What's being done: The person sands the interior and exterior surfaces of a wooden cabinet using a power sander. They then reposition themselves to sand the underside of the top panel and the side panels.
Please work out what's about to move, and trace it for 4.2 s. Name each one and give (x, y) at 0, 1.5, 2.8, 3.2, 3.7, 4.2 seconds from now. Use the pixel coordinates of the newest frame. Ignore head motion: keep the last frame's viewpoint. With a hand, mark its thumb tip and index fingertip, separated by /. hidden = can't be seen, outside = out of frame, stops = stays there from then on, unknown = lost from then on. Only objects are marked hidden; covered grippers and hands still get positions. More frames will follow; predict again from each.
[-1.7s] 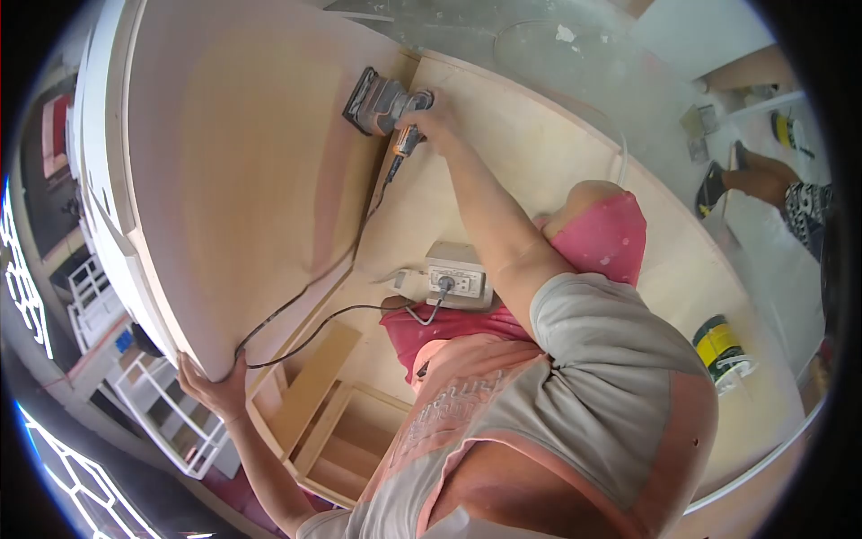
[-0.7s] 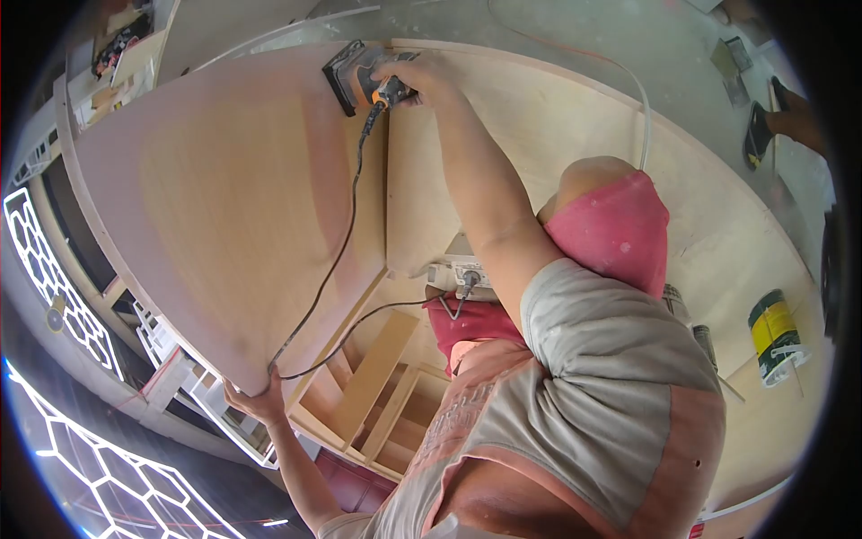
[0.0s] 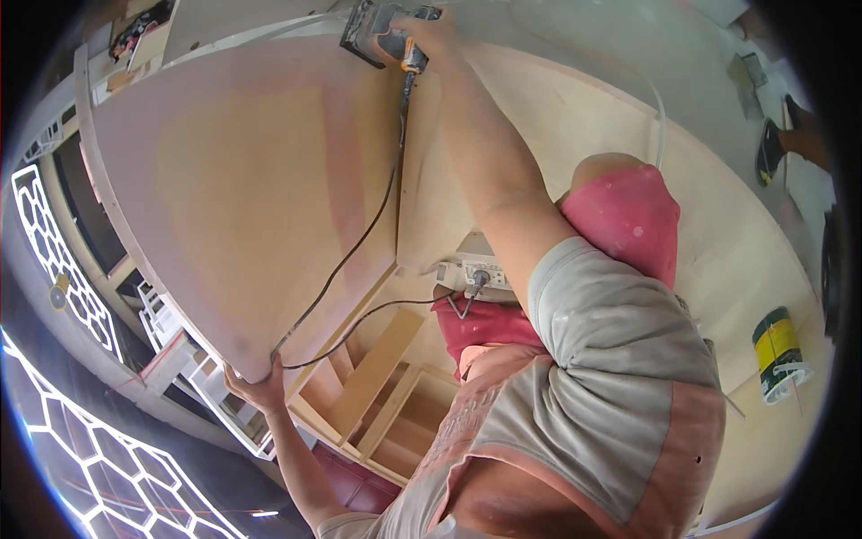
grey and orange corded power sander: (385, 32) (389, 61) (387, 75) (388, 61) (385, 62) (387, 71)
left hand: (274, 354)/(226, 361) (274, 356)/(226, 363) (272, 356)/(226, 363) (269, 360)/(225, 365) (247, 365)/(216, 363) (251, 365)/(221, 364)
right hand: (399, 24)/(424, 11) (400, 50)/(408, 62) (402, 90)/(423, 52) (408, 78)/(420, 41) (403, 81)/(414, 40) (406, 93)/(416, 54)

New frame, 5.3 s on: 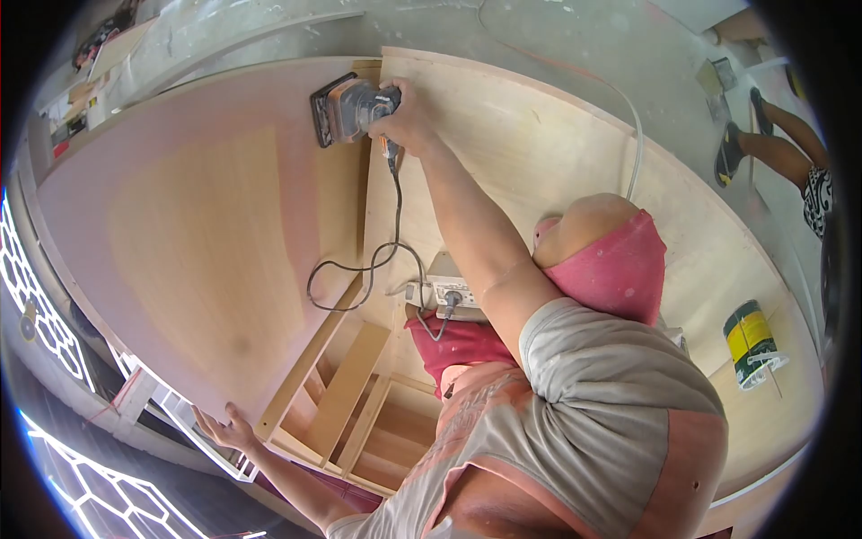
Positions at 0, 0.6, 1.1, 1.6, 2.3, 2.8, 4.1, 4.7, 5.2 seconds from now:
grey and orange corded power sander: (353, 108) (354, 79) (340, 133) (353, 103) (346, 119) (346, 120) (345, 80) (338, 83) (343, 105)
left hand: (226, 404)/(198, 402) (225, 404)/(196, 403) (228, 402)/(199, 402) (232, 404)/(201, 403) (224, 403)/(195, 404) (218, 403)/(189, 403) (216, 402)/(189, 401) (209, 402)/(186, 401) (227, 399)/(196, 401)
right hand: (372, 130)/(383, 86) (364, 88)/(393, 57) (351, 155)/(375, 112) (363, 118)/(389, 83) (369, 140)/(378, 95) (365, 143)/(376, 98) (355, 90)/(392, 56) (344, 94)/(379, 58) (362, 116)/(387, 83)

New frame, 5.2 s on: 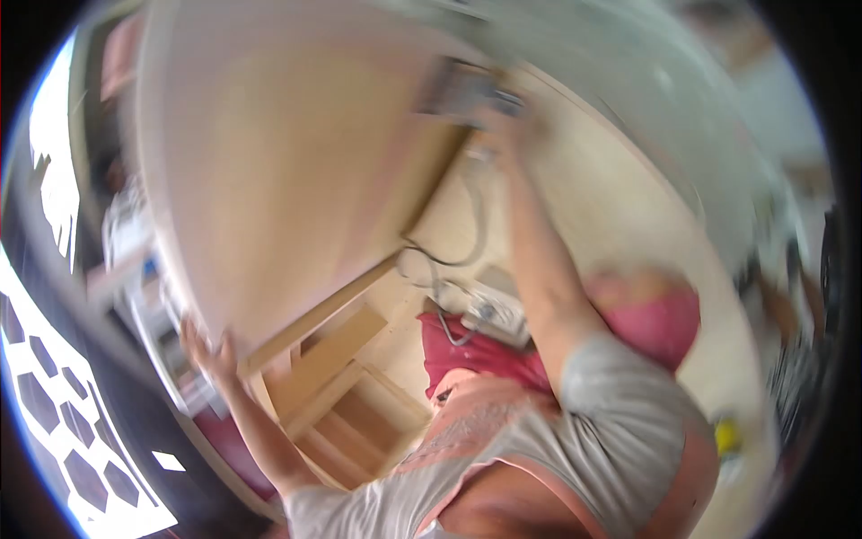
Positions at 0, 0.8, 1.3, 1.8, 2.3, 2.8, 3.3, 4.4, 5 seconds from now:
grey and orange corded power sander: (466, 94) (471, 87) (473, 76) (444, 130) (432, 95) (421, 86) (440, 103) (447, 123) (425, 137)
left hand: (225, 327)/(191, 317) (233, 331)/(183, 323) (235, 325)/(191, 318) (230, 329)/(189, 319) (232, 330)/(190, 317) (232, 329)/(191, 316) (240, 322)/(188, 334) (477, 182)/(453, 172) (454, 191)/(428, 191)
right hand: (480, 112)/(511, 94) (495, 85)/(510, 75) (504, 79)/(520, 75) (461, 136)/(481, 129) (445, 102)/(478, 86) (439, 89)/(474, 76) (464, 103)/(487, 100) (473, 113)/(471, 121) (429, 129)/(444, 133)

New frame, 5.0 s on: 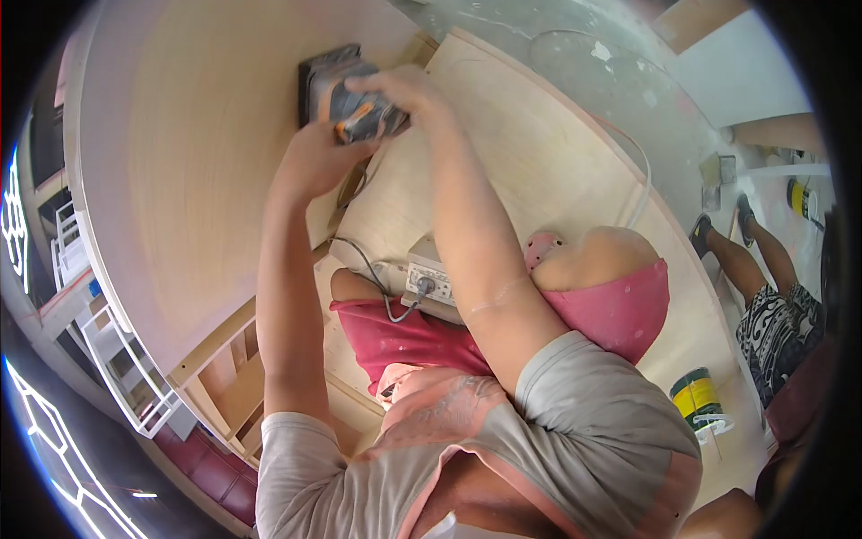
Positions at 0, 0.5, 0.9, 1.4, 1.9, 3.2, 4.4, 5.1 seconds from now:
grey and orange corded power sander: (346, 94) (367, 71) (335, 100) (349, 97) (345, 108) (281, 64) (330, 120) (306, 198)
left hand: (376, 144)/(349, 150) (327, 154)/(363, 149) (293, 185)/(355, 160) (329, 201)/(373, 183) (333, 175)/(385, 162) (312, 131)/(353, 111) (337, 116)/(365, 105) (318, 206)/(326, 194)
right hand: (351, 87)/(369, 94) (366, 60)/(387, 68) (336, 83)/(357, 80) (345, 90)/(376, 77) (345, 100)/(377, 97) (288, 49)/(334, 7) (341, 105)/(365, 104) (325, 179)/(336, 178)

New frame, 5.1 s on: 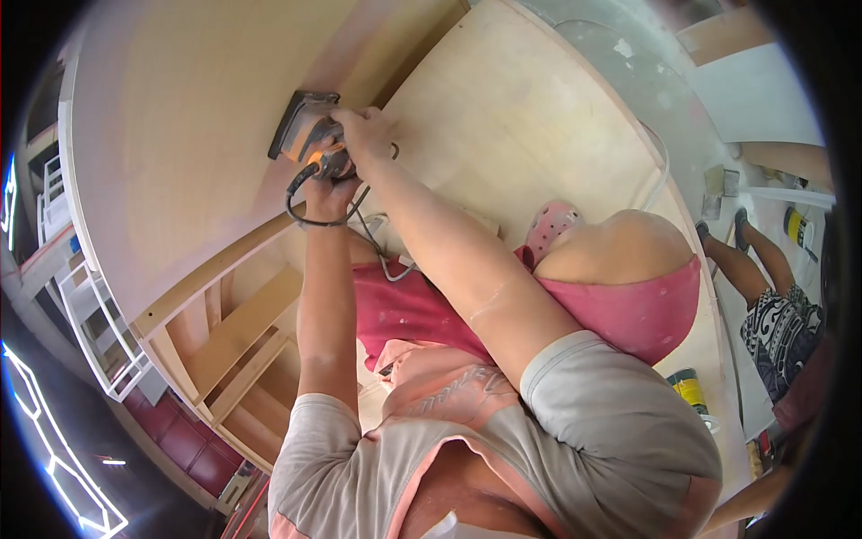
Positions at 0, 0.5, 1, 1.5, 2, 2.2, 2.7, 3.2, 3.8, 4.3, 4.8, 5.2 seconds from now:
grey and orange corded power sander: (312, 132) (390, 31) (352, 96) (390, 52) (372, 76) (373, 76) (369, 75) (367, 70) (376, 68) (399, 2) (356, 59) (375, 38)
left hand: (326, 140)/(336, 129) (402, 23)/(417, 23) (390, 104)/(387, 95) (408, 49)/(416, 50) (376, 72)/(397, 77) (382, 81)/(394, 80) (390, 80)/(402, 70) (380, 81)/(393, 74) (396, 78)/(405, 69) outside (370, 79)/(388, 63) (411, 55)/(422, 45)
right hand: (337, 113)/(348, 116) (450, 14)/(442, 20) (382, 77)/(380, 87) (433, 28)/(415, 41) (383, 89)/(394, 81) (384, 91)/(393, 79) (382, 102)/(402, 67) (380, 97)/(397, 60) (389, 94)/(403, 58) outside (369, 89)/(388, 55) (392, 59)/(411, 31)

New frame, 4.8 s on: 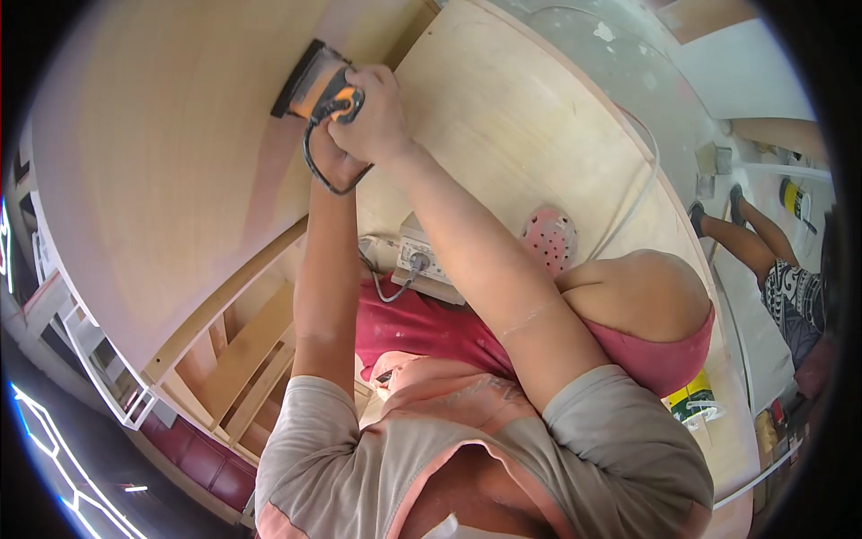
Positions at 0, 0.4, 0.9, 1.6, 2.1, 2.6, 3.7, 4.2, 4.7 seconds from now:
grey and orange corded power sander: (318, 85) (336, 58) (335, 15) (366, 25) (373, 32) (394, 11) (337, 102) (269, 168) (320, 99)
left hand: (336, 105)/(352, 86) (376, 72)/(387, 58) outside (405, 90)/(380, 79) (409, 99)/(393, 93) (376, 173)/(371, 160) (370, 118)/(367, 120) (286, 177)/(303, 177) (348, 104)/(353, 101)
right hand: (337, 114)/(351, 75) (356, 79)/(373, 46) outside (394, 10)/(396, 11) (401, 15)/(401, 18) outside (367, 105)/(360, 102) (287, 158)/(286, 158) (356, 76)/(344, 81)

